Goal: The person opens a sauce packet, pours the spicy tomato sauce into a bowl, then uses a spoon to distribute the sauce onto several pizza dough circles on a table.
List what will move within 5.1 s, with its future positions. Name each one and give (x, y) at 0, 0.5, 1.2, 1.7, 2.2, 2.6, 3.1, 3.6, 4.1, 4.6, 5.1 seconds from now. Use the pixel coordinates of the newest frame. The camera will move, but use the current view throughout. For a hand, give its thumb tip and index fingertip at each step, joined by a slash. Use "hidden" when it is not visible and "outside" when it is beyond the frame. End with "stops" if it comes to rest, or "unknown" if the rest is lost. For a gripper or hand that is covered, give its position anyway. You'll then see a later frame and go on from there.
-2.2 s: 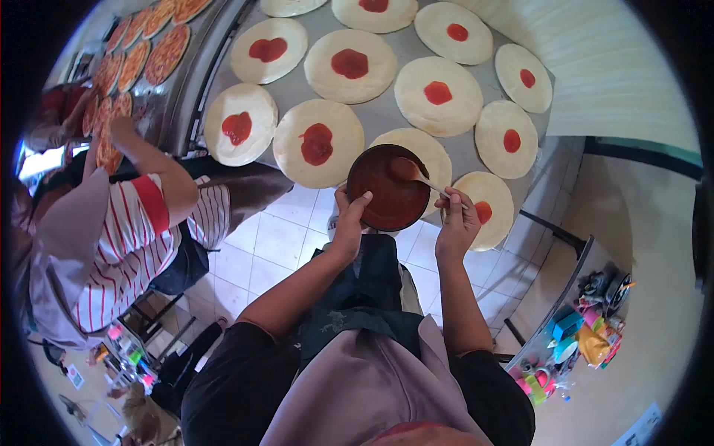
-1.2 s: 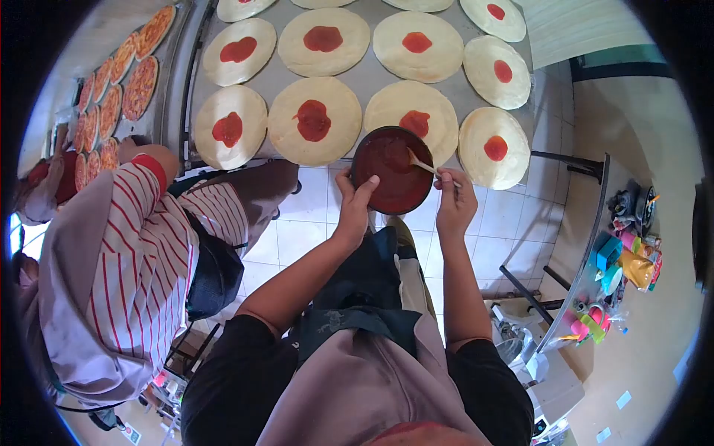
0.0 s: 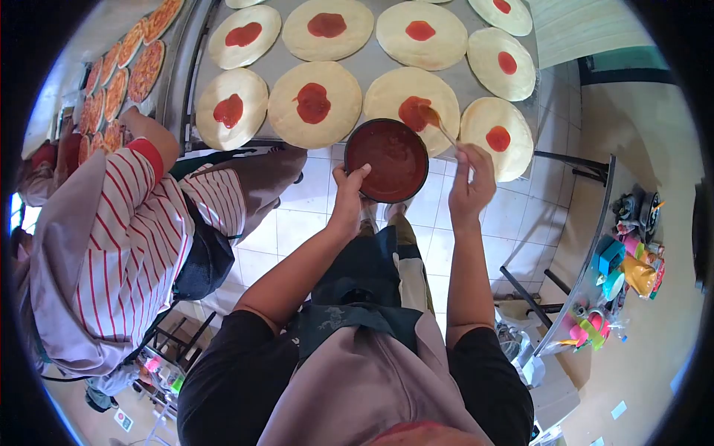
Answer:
black sauce bowl: (386, 161) (394, 154) (366, 156) (394, 121) (412, 74) (401, 65) (415, 51) (411, 51) (404, 55) (419, 46) (416, 50)
metal spoon: (444, 130) (431, 149) (414, 118) (424, 116) (454, 65) (439, 26) (443, 44) (448, 40) (444, 15) (447, 42) (461, 29)
left hand: (365, 168)/(356, 164) (372, 161)/(361, 155) (344, 161)/(340, 159) (373, 128)/(356, 124) (393, 78)/(379, 84) (382, 71)/(374, 76) (399, 52)/(383, 62) (395, 52)/(381, 62) (385, 57)/(376, 68) (404, 48)/(385, 59) (400, 54)/(388, 63)
right hand: (462, 154)/(462, 148) (457, 159)/(449, 155) (433, 140)/(430, 132) (453, 124)/(444, 122) (491, 75)/(483, 72) (458, 38)/(454, 35) (465, 47)/(459, 47) (483, 45)/(474, 43) (464, 27)/(459, 24) (471, 42)/(463, 42) (498, 37)/(491, 34)

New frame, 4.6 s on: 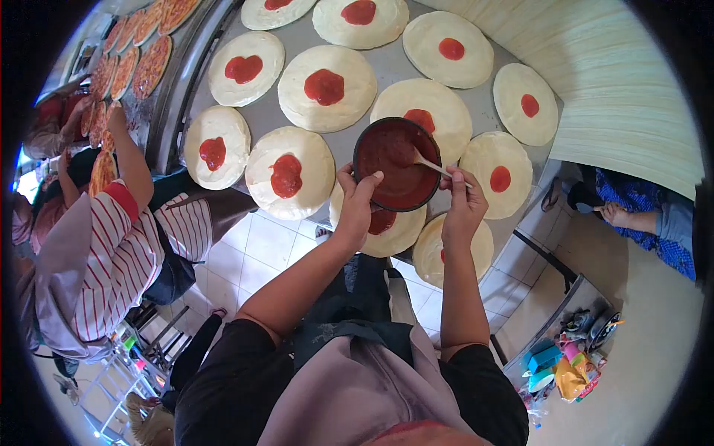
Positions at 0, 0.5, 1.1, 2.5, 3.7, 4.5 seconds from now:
black sauce bowl: (397, 164) (395, 163) (392, 157) (420, 66) (422, 56) (430, 52)
metal spoon: (431, 165) (454, 153) (450, 166) (485, 45) (473, 36) (466, 69)
left hand: (374, 172)/(360, 163) (371, 173)/(363, 165) (372, 164)/(358, 159) (400, 59)/(390, 72) (404, 50)/(391, 61) (417, 45)/(398, 52)
right hand: (457, 174)/(450, 169) (491, 178)/(486, 169) (468, 189)/(466, 182) (495, 64)/(495, 57) (490, 48)/(490, 45) (491, 85)/(484, 80)

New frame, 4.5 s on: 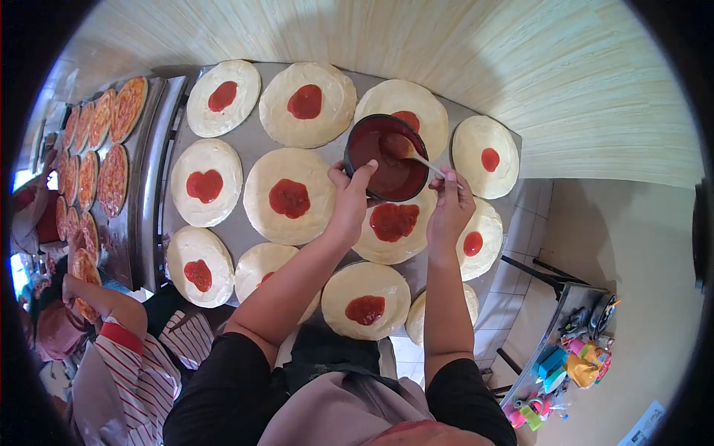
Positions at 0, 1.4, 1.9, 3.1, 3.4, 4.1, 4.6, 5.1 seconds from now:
black sauce bowl: (386, 158) (462, 192) (482, 191) (490, 197) (486, 196) (498, 205) (487, 204) (489, 228)
metal spoon: (424, 162) (485, 201) (532, 191) (519, 201) (526, 180) (512, 210) (538, 185) (524, 256)
left hand: (373, 160)/(353, 160) (458, 190)/(426, 187) (473, 184)/(461, 189) (486, 193)/(461, 195) (483, 191)/(457, 195) (499, 202)/(466, 196) (481, 199)/(460, 201) (493, 238)/(453, 218)
right hand: (452, 175)/(443, 169) (506, 216)/(498, 210) (546, 212)/(541, 205) (540, 217)/(533, 211) (538, 195)/(535, 188) (530, 223)/(523, 217) (550, 202)/(547, 198) (537, 266)/(533, 263)

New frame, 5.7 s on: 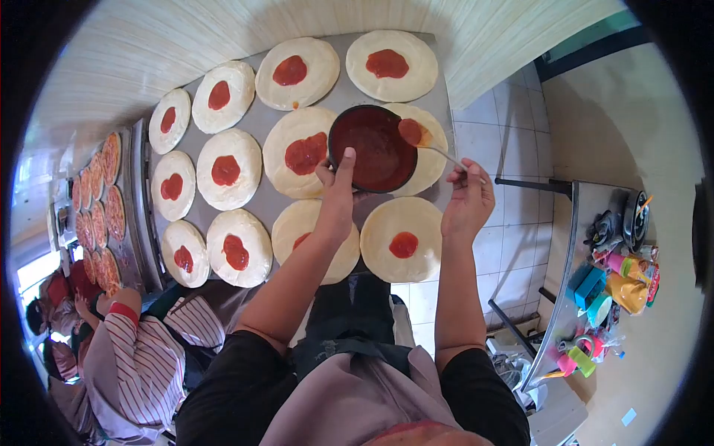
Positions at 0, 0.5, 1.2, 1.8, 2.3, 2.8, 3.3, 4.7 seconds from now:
black sauce bowl: (373, 148) (352, 160) (365, 172) (354, 166) (376, 187) (342, 187) (295, 274) (285, 429)
metal spoon: (438, 151) (430, 167) (414, 165) (423, 177) (405, 176) (410, 169) (305, 280) outside
left hand: (348, 149)/(340, 154) (334, 165)/(319, 168) (349, 179)/(331, 177) (344, 177)/(318, 170) (376, 202)/(341, 183) (311, 194)/(309, 187) (246, 260)/(261, 229) (238, 442)/(233, 398)
right hand: (479, 168)/(468, 163) (454, 184)/(448, 178) (449, 177)/(440, 173) (446, 192)/(441, 187) (436, 185)/(428, 181) (422, 190)/(422, 178) (341, 298)/(327, 300) outside

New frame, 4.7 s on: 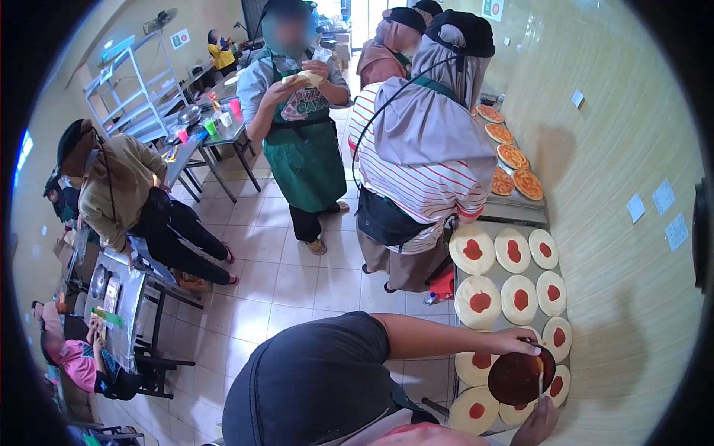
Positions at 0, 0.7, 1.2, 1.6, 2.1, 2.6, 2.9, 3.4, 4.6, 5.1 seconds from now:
black sauce bowl: (521, 376) (527, 391) (536, 400) (536, 402) (536, 416) (514, 412) (500, 410) (499, 393) (500, 405) (506, 392)
metal spoon: (541, 379) (546, 404) (531, 422) (528, 425) (545, 432) (514, 431) (485, 426) (493, 429) (483, 419) (487, 426)
left hand: (537, 353)/(537, 349) (543, 373)/(541, 368) (551, 383)/(551, 377) (551, 386)/(551, 378) (553, 399)/(553, 391) (529, 404)/(526, 388) (513, 405)/(510, 388) (508, 389)/(505, 374) (508, 403)/(509, 386) (515, 388)/(514, 373)
right hand: (541, 403)/(544, 397) (537, 426)/(545, 417) (519, 444)/(526, 437) (517, 445)/(526, 437) outside/(539, 445) (509, 443)/(513, 441) (485, 439)/(483, 434) (488, 444)/(488, 440) (482, 435)/(481, 430) (478, 436)/(482, 434)

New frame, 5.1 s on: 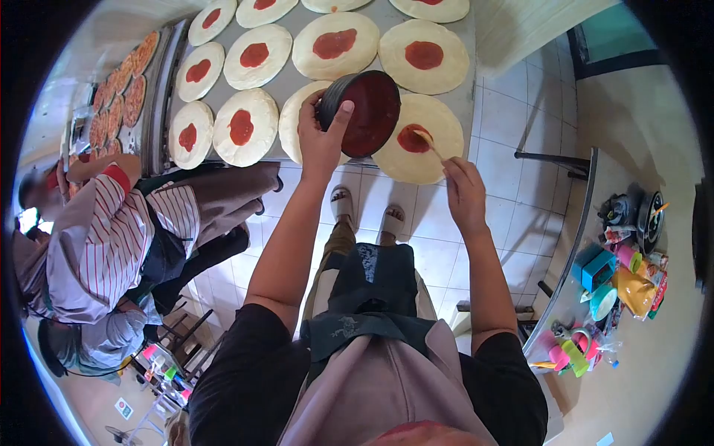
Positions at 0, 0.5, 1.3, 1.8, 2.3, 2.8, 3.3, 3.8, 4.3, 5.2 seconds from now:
black sauce bowl: (360, 114) (393, 129) (418, 117) (437, 120) (442, 118) (447, 115) (440, 111) (414, 93) (401, 95) (415, 106)
metal spoon: (434, 149) (398, 129) (426, 146) (467, 117) (467, 128) (492, 117) (449, 138) (439, 139) (449, 106) (443, 107)
left hand: (349, 101)/(328, 92) (359, 107)/(365, 89) (409, 104)/(401, 77) (422, 115)/(417, 77) (429, 119)/(414, 75) (443, 109)/(418, 72) (454, 95)/(417, 78) (421, 88)/(386, 65) (406, 85)/(372, 66) (400, 101)/(387, 66)
right hand: (450, 170)/(449, 162) (428, 156)/(419, 142) (456, 181)/(438, 166) (492, 160)/(484, 137) (491, 173)/(483, 152) (504, 151)/(505, 134) (471, 153)/(464, 148) (470, 154)/(459, 149) (465, 145)/(465, 133) (465, 154)/(460, 133)

